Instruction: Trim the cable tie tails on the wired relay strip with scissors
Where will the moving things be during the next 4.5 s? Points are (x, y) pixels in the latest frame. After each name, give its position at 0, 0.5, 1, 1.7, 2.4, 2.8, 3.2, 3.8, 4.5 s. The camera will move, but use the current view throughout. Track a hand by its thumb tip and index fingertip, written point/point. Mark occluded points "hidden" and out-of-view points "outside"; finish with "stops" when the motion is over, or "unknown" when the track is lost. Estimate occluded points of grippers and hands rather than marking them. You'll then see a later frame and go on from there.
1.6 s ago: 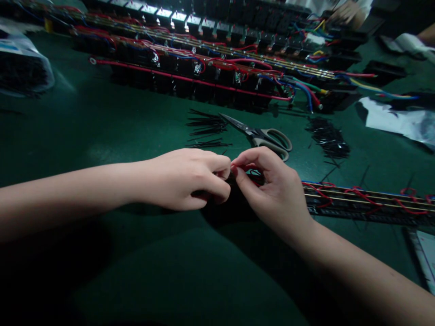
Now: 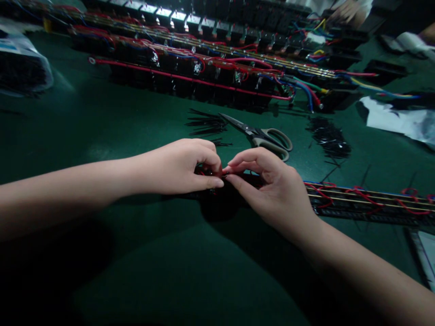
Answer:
black wired relay strip: (327, 198) (327, 198) (327, 198) (327, 198) (327, 198) (327, 198) (327, 198) (327, 198) (361, 223)
left hand: (219, 181)/(206, 182) (219, 182)/(208, 181) (219, 179)/(210, 180) (220, 177)/(210, 179) (219, 178)/(209, 179) (221, 176)/(218, 176) (217, 178)/(215, 179) (216, 179)/(209, 188) (209, 184)/(195, 195)
right hand: (227, 175)/(228, 170) (227, 175)/(227, 172) (229, 177)/(225, 175) (228, 177)/(221, 170) (225, 179)/(220, 173) (228, 177)/(223, 183) (230, 174)/(227, 180) (222, 186)/(220, 179) (208, 183)/(209, 177)

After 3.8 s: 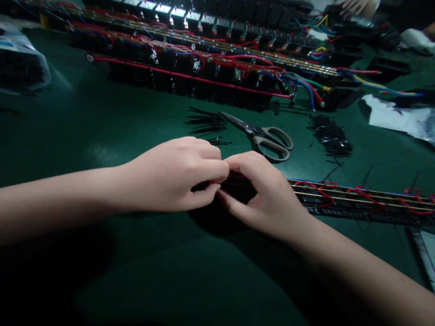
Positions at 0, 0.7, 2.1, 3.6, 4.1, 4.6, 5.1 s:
grey-handled scissors: (260, 134) (260, 134) (255, 135) (250, 178) (251, 175) (242, 175) (251, 177)
black wired relay strip: (327, 197) (365, 224) (309, 207) (297, 196) (313, 203) stops
left hand: (215, 177)/(208, 186) (208, 183)/(194, 193) (206, 206)/(203, 205) (204, 200)/(198, 204) (201, 167)/(204, 166) (216, 144)/(218, 149) (218, 153)/(219, 152)
right hand: (221, 184)/(219, 178) (207, 182)/(208, 176) (260, 139)/(254, 131) (239, 208)/(268, 199) (255, 197)/(269, 190) (249, 195)/(266, 186) (250, 192)/(264, 185)

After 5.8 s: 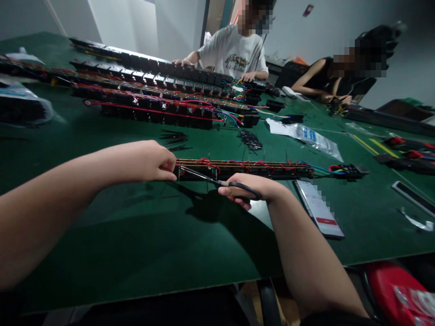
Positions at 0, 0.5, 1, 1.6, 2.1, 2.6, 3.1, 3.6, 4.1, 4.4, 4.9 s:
grey-handled scissors: (222, 184) (220, 183) (217, 184) (238, 157) (234, 173) (238, 177) (234, 173) (231, 172) (263, 172) (259, 182) (253, 181)
left hand: (174, 177)/(166, 177) (178, 176)/(170, 184) (178, 175)/(170, 185) (179, 191)/(167, 195) (217, 156)/(213, 152) unknown
right hand: (210, 194)/(234, 198) (207, 196)/(234, 199) (200, 193)/(227, 197) (221, 162)/(240, 169) (227, 182)/(246, 185) (232, 185)/(251, 190) (228, 181)/(244, 182) (227, 179)/(241, 180) (256, 179)/(272, 186) (254, 191)/(269, 197) (245, 188)/(261, 196)

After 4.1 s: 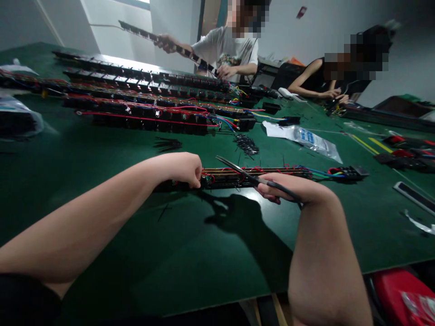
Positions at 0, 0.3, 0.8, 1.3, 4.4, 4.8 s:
grey-handled scissors: (257, 180) (253, 191) (247, 189) (247, 188) (228, 207) (236, 196)
left hand: (197, 183)/(193, 186) (210, 188)/(193, 195) (203, 186)/(198, 195) (203, 188)/(197, 195) (190, 175)/(183, 171) (204, 157)/(204, 161)
right hand: (249, 189)/(268, 194) (248, 202)/(265, 205) (239, 197)/(257, 204) (238, 200)/(257, 203) (248, 214)/(240, 209) (241, 206)/(245, 197)

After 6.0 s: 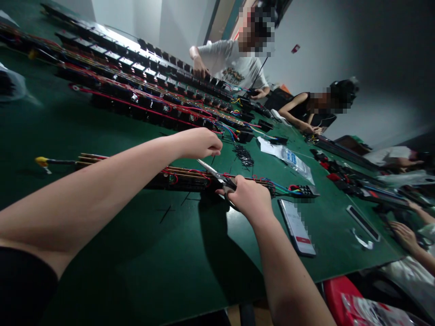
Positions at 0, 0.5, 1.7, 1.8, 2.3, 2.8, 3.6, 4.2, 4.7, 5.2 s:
grey-handled scissors: (221, 179) (247, 183) (236, 209) (235, 208) (235, 208) (238, 210) (242, 197) (243, 198) (242, 199) (245, 201)
right hand: (218, 188)/(235, 187) (235, 189)/(248, 196) (223, 216)/(242, 220) (222, 215)/(241, 219) (224, 217)/(242, 219) (224, 214)/(240, 215) (232, 208)/(248, 206) (235, 209)/(248, 206) (234, 209)/(248, 209) (236, 210)/(242, 210)

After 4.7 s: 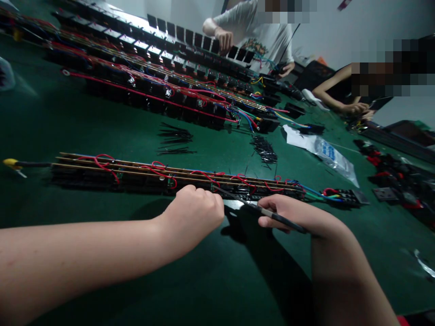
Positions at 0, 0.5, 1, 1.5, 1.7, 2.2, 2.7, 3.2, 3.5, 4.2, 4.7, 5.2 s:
grey-handled scissors: (260, 210) (265, 213) (262, 210) (260, 210) (259, 209) (292, 188) (275, 200) (279, 204) (267, 197) (296, 186) (323, 198) (298, 200)
left hand: (196, 200)/(202, 211) (197, 200)/(202, 210) (198, 200)/(202, 209) (197, 200)/(201, 209) (195, 199)/(199, 208) (192, 212)/(191, 217) (245, 167)/(237, 170) (247, 167)/(242, 169) (249, 167)/(243, 170) (226, 180)/(221, 184) (236, 173)/(225, 179) (278, 176)/(270, 168)
right hand: (248, 226)/(268, 222) (251, 227)/(260, 221) (244, 225)/(260, 220) (243, 225)/(265, 218) (242, 226)/(266, 218) (276, 196)/(289, 197) (268, 211)/(286, 211) (271, 213)/(290, 213) (258, 205)/(277, 202) (283, 192)/(300, 198) (303, 200)/(324, 213) (290, 209)/(303, 211)

